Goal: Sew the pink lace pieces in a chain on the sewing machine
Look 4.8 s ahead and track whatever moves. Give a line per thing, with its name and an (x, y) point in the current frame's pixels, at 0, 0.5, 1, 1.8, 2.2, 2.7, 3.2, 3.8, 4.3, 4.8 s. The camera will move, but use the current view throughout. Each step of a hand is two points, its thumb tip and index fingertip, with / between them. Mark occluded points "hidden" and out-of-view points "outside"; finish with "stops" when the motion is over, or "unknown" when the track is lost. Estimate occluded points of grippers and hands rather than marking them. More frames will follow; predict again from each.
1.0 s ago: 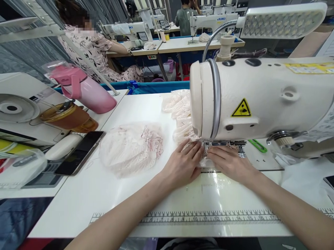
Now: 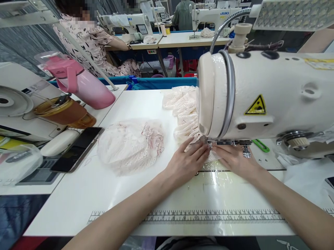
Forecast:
pink lace piece: (204, 149) (202, 148) (200, 153) (201, 154) (201, 152) (203, 153) (203, 151) (199, 146) (198, 144) (197, 142)
left hand: (203, 159)/(210, 151) (198, 154)/(203, 154) (201, 161)/(198, 165) (200, 168)/(208, 152) (201, 167)/(207, 150) (206, 166)/(210, 149) (205, 166)/(211, 149) (201, 160)/(203, 157) (198, 156)/(202, 153) (202, 157)/(210, 149)
right hand: (221, 151)/(214, 147) (216, 155)/(209, 154) (212, 166)/(208, 163) (208, 170)/(204, 173) (212, 167)/(206, 170) (216, 162)/(211, 164) (219, 157)/(215, 156) (213, 160)/(206, 161) (214, 156)/(205, 156) (215, 152)/(211, 150)

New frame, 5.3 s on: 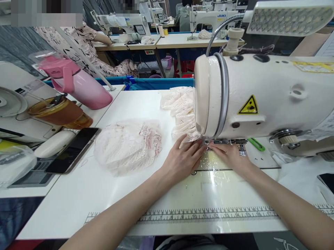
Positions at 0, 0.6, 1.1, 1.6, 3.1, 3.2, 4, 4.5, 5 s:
pink lace piece: (128, 146) (128, 146) (128, 146) (128, 146) (128, 146) (128, 146) (130, 149) (60, 133) (201, 175)
left hand: (202, 156)/(207, 147) (199, 155)/(204, 146) (200, 156)/(204, 146) (201, 155)/(204, 144) (140, 145)/(143, 136) (148, 151)/(153, 143) (129, 156)/(136, 154) (17, 120)/(25, 125) (217, 198)/(221, 195)

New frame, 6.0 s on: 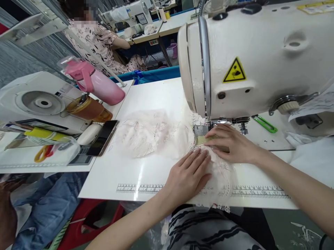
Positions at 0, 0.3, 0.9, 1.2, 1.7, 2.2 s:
left hand: (211, 173)/(213, 157) (209, 174)/(213, 159) (208, 174)/(213, 159) (209, 174)/(214, 158) (209, 174)/(214, 159) (196, 164)/(196, 145)
right hand: (214, 149)/(206, 147) (215, 145)/(205, 145) (216, 145)/(206, 144) (215, 142)/(204, 140) (216, 142)/(205, 139) (216, 141)/(206, 139)

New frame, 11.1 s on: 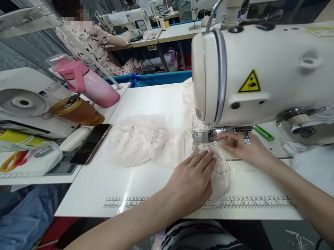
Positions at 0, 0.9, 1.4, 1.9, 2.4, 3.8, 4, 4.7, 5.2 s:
pink lace piece: (211, 170) (205, 158) (205, 156) (204, 155) (202, 156) (205, 149) stops
left hand: (211, 178)/(218, 159) (208, 160)/(214, 143) (209, 158)/(214, 142) (208, 158)/(214, 141) (210, 158)/(214, 141) (208, 158)/(207, 161) (207, 156)/(209, 159) (204, 160)/(213, 156) (207, 157)/(216, 152)
right hand: (222, 144)/(219, 141) (226, 143)/(215, 136) (226, 141)/(214, 135) (226, 139)/(212, 135) (229, 142)/(216, 138) (222, 160)/(211, 147) (220, 158)/(212, 152) (220, 156)/(212, 155) (221, 151)/(215, 151)

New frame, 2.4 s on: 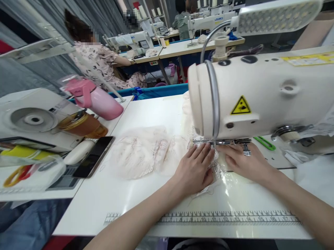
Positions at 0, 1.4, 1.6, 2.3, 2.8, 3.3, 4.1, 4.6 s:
pink lace piece: (205, 167) (208, 160) (209, 159) (208, 159) (210, 159) (205, 157) (205, 154) (206, 154)
left hand: (213, 169)/(216, 151) (211, 170)/(210, 173) (209, 167)/(212, 171) (207, 171)/(215, 168) (210, 169)/(219, 163) (208, 171)/(212, 166) (205, 165)/(210, 154) (210, 168)/(214, 151)
right hand: (231, 152)/(218, 149) (225, 171)/(213, 158) (223, 169)/(215, 163) (223, 167)/(215, 166) (223, 162)/(218, 162) (219, 168)/(214, 166) (218, 162)/(212, 162) (224, 155)/(215, 156)

